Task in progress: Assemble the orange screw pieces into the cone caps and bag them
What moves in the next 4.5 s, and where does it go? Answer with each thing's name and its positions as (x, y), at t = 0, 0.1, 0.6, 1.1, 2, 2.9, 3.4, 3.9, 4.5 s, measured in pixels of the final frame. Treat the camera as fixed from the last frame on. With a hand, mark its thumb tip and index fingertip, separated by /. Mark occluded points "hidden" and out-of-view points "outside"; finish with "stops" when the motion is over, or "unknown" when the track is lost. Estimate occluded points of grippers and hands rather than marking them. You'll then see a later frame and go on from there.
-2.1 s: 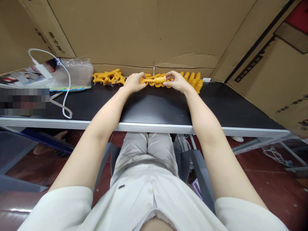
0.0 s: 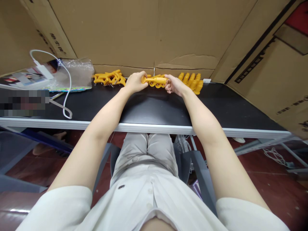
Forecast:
orange T-handle screw piece: (149, 80) (149, 80) (149, 79) (149, 79) (149, 79) (151, 76) (138, 65) (140, 73) (141, 75)
orange cone cap: (162, 80) (162, 80) (161, 79) (160, 78) (160, 80) (163, 73) (143, 73) (143, 80) (142, 82)
left hand: (145, 84)/(147, 78) (145, 84)/(146, 78) (146, 84)/(146, 77) (145, 84)/(145, 77) (147, 84)/(147, 77) (141, 82)/(138, 62) (126, 82)/(117, 70) (120, 81)/(115, 78) (127, 79)/(125, 78)
right hand: (160, 71)/(165, 82) (160, 71)/(164, 83) (162, 67)/(164, 81) (158, 81)/(162, 78) (159, 69)/(161, 81) (161, 68)/(163, 69) (144, 75)/(138, 69) (144, 83)/(139, 81) (166, 69)/(164, 61)

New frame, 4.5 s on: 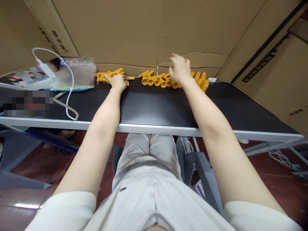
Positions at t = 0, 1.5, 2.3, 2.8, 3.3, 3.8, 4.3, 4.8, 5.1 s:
orange T-handle screw piece: (126, 78) (133, 78) (139, 81) (140, 79) (147, 80) (150, 82) (153, 83) (152, 78) (150, 83)
orange cone cap: hidden hidden hidden hidden hidden (169, 84) (166, 84) (166, 80) (162, 81)
left hand: (130, 79)/(128, 77) (134, 77)/(136, 75) (142, 66)/(141, 66) (142, 83)/(143, 81) (148, 82)/(150, 80) (151, 85)/(152, 84) (154, 85)/(155, 84) (150, 81)/(154, 77) (149, 85)/(148, 81)

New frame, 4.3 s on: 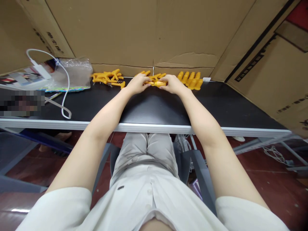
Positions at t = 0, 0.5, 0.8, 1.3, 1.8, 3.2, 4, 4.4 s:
left hand: (150, 85)/(151, 84) (146, 81)/(149, 77) (144, 85)/(144, 81) (144, 82)/(144, 77) stops
right hand: (159, 87)/(157, 83) (155, 86)/(157, 76) (154, 85)/(160, 79) (154, 75)/(160, 81) (158, 67)/(160, 83) (161, 66)/(157, 84) (158, 79)/(159, 78) (157, 76)/(159, 79)

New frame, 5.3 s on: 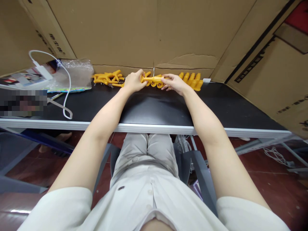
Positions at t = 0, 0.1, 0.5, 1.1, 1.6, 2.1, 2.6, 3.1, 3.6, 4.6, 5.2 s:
orange T-handle screw piece: (146, 79) (146, 79) (146, 79) (147, 79) (147, 79) (147, 78) (155, 66) (134, 67) (136, 74) stops
orange cone cap: (158, 79) (158, 79) (158, 80) (159, 79) (159, 79) (159, 79) (167, 66) (139, 70) (137, 81) stops
orange T-handle screw piece: hidden hidden hidden hidden hidden hidden hidden hidden (115, 79) (112, 60) (131, 68)
left hand: (146, 82)/(145, 75) (146, 82)/(145, 75) (146, 83)/(144, 76) (146, 83)/(144, 76) (146, 83)/(144, 76) (147, 83)/(145, 75) (135, 81)/(132, 66) (124, 89)/(125, 84) (123, 83)/(122, 76) (117, 69)/(110, 56) (138, 64)/(137, 61)
right hand: (156, 76)/(159, 80) (156, 79)/(160, 79) (157, 72)/(161, 82) (158, 75)/(162, 78) (157, 78)/(162, 79) (157, 74)/(162, 78) (157, 68)/(164, 62) (140, 74)/(135, 68) (135, 83)/(133, 83) (186, 83)/(193, 72) (185, 81)/(186, 80)

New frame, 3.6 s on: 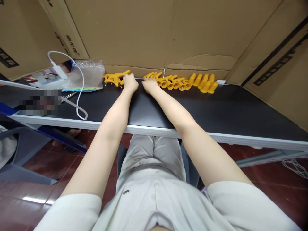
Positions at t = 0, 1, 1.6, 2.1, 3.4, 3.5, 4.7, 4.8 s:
orange T-handle screw piece: (126, 80) (125, 62) (143, 69) (151, 76) (158, 82) stops
orange cone cap: hidden hidden (204, 90) (190, 88) (174, 81) stops
left hand: (134, 84)/(133, 77) (130, 70)/(123, 57) (152, 66)/(150, 62) (153, 62)/(150, 65) (155, 87)/(156, 82) (155, 86)/(156, 82) (156, 86)/(158, 80) (156, 86)/(158, 79)
right hand: (146, 84)/(143, 84) (200, 86)/(209, 74) (199, 83)/(200, 82) (181, 90)/(185, 85) (171, 88)/(175, 78) (171, 87)/(175, 78) (172, 82)/(176, 86) (172, 83)/(177, 85)

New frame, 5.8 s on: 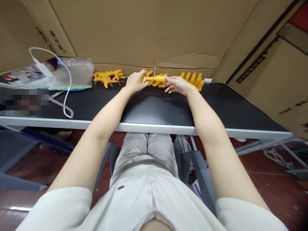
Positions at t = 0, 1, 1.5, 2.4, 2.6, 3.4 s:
orange T-handle screw piece: (150, 78) (150, 79) (150, 79) (149, 79) (149, 79) (166, 61)
orange cone cap: (162, 79) (161, 79) (162, 80) (162, 79) (162, 79) (179, 66)
left hand: (148, 83)/(147, 76) (147, 84)/(146, 76) (148, 84)/(147, 76) (148, 84)/(148, 76) (148, 84)/(148, 76) (145, 84)/(146, 66)
right hand: (160, 73)/(163, 81) (162, 80)/(163, 80) (160, 77)/(163, 81) (160, 78)/(163, 80) (160, 76)/(163, 80) (164, 66)/(165, 69)

